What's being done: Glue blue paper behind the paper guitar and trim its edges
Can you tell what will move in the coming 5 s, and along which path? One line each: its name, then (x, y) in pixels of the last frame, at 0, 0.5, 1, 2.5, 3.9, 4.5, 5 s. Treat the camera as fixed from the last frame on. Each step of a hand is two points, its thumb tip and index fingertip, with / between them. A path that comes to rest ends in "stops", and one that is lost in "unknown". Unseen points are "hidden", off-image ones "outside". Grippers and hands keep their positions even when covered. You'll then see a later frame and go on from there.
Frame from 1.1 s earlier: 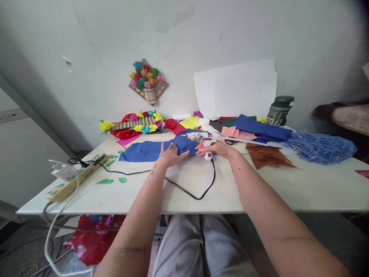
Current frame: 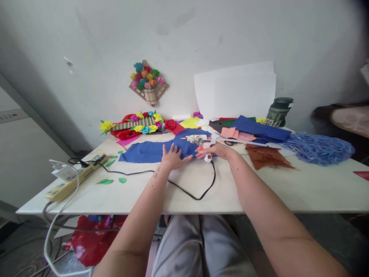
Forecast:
white hot glue gun: (203, 142) (203, 142) (204, 141) (212, 137) (201, 144) stops
left hand: (190, 157)/(182, 151) (190, 157)/(181, 152) (187, 151)/(179, 150) (186, 149)/(185, 150) (185, 146)/(185, 146) (186, 147)/(185, 146) (181, 148)/(181, 148)
right hand: (199, 154)/(196, 152) (199, 153)/(198, 152) (199, 152)/(197, 150) (213, 148)/(210, 147) (199, 153)/(201, 151) stops

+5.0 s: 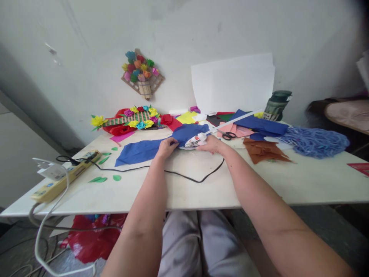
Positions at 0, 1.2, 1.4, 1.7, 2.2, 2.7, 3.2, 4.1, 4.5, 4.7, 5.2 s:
white hot glue gun: (198, 139) (199, 140) (202, 139) (200, 140) (200, 139) (205, 139) (204, 139) (203, 139) (207, 138) (204, 139) (208, 137)
left hand: (178, 144)/(178, 143) (178, 143)/(177, 143) (178, 143)/(178, 143) (178, 143)/(178, 143) (178, 143)/(178, 143) (178, 143)/(178, 143) (178, 143)/(178, 143) (184, 142)/(182, 143) stops
right hand: (196, 150)/(198, 147) (198, 149)/(199, 145) (201, 148)/(205, 147) (200, 149)/(202, 147) (199, 148)/(200, 144) (205, 149)/(209, 149) (202, 149)/(207, 148) (201, 149)/(204, 148) (205, 149)/(206, 143) (203, 149)/(204, 144) (206, 149)/(208, 146)

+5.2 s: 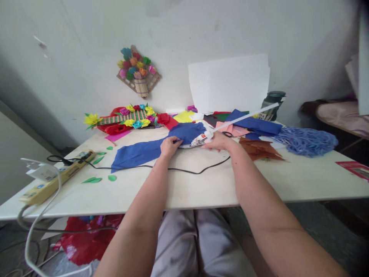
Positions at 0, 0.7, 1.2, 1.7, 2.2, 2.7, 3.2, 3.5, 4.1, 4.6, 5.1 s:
white hot glue gun: (204, 137) (201, 121) (196, 126) (210, 123) (208, 133) (206, 136) (206, 136) (207, 137) (204, 137) (207, 137) (201, 138)
left hand: (182, 140)/(179, 142) (191, 132)/(191, 142) (203, 143)/(203, 152) (185, 141)/(182, 138) (184, 141)/(183, 141) (183, 142)/(183, 140) (184, 141)/(183, 140) (183, 141)/(182, 140) stops
right hand: (203, 148)/(205, 145) (201, 130)/(205, 127) (200, 132)/(201, 125) (206, 127)/(208, 127) (205, 143)/(209, 142) (204, 147)/(208, 145) (206, 147)/(207, 142) (206, 146)/(207, 140) (203, 147)/(203, 140) (207, 146)/(207, 140) (202, 147)/(201, 140)

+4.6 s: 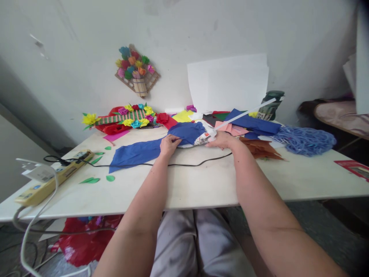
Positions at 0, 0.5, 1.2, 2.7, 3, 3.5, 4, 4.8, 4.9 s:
white hot glue gun: (206, 136) (201, 138) (201, 137) hidden (208, 127) (202, 131) (205, 128) (204, 131) (204, 131)
left hand: (180, 140)/(180, 139) (180, 139)/(180, 139) (180, 139)/(179, 139) (180, 139)/(179, 139) (181, 141)/(179, 140) (183, 148)/(182, 148) (184, 146)/(180, 149) (187, 143)/(168, 131) (187, 143)/(169, 131)

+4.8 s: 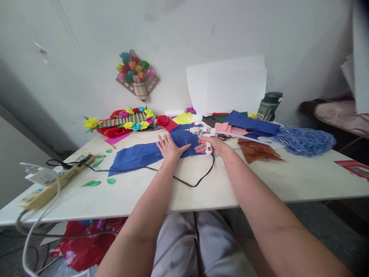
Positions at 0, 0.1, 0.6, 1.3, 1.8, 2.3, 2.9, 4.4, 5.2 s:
white hot glue gun: (204, 133) (204, 133) (206, 130) (200, 136) (205, 133) (206, 131) (207, 130) hidden (212, 129)
left hand: (187, 145)/(168, 133) (187, 146)/(169, 133) (187, 148)/(170, 134) (183, 147)/(168, 136) (184, 148)/(169, 135) (187, 143)/(172, 131) (186, 142)/(173, 132) (197, 157)/(198, 145) (184, 144)/(174, 132)

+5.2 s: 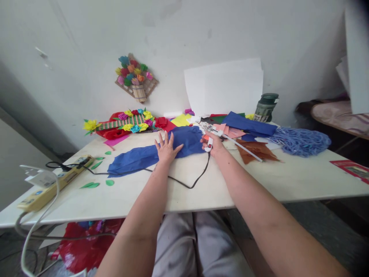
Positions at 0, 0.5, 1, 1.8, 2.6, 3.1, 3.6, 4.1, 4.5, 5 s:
white hot glue gun: (209, 131) (207, 131) (205, 131) hidden (161, 134) stops
left hand: (182, 145)/(172, 133) (184, 145)/(176, 146) (182, 140)/(177, 143) unknown
right hand: (205, 132)/(205, 136) (201, 133)/(201, 138) (199, 131)/(197, 138) (184, 150)/(181, 144) (181, 156)/(179, 152) (179, 157)/(176, 150) (177, 154)/(176, 151) (180, 155)/(178, 151) (179, 156)/(178, 151) (182, 154)/(178, 148)

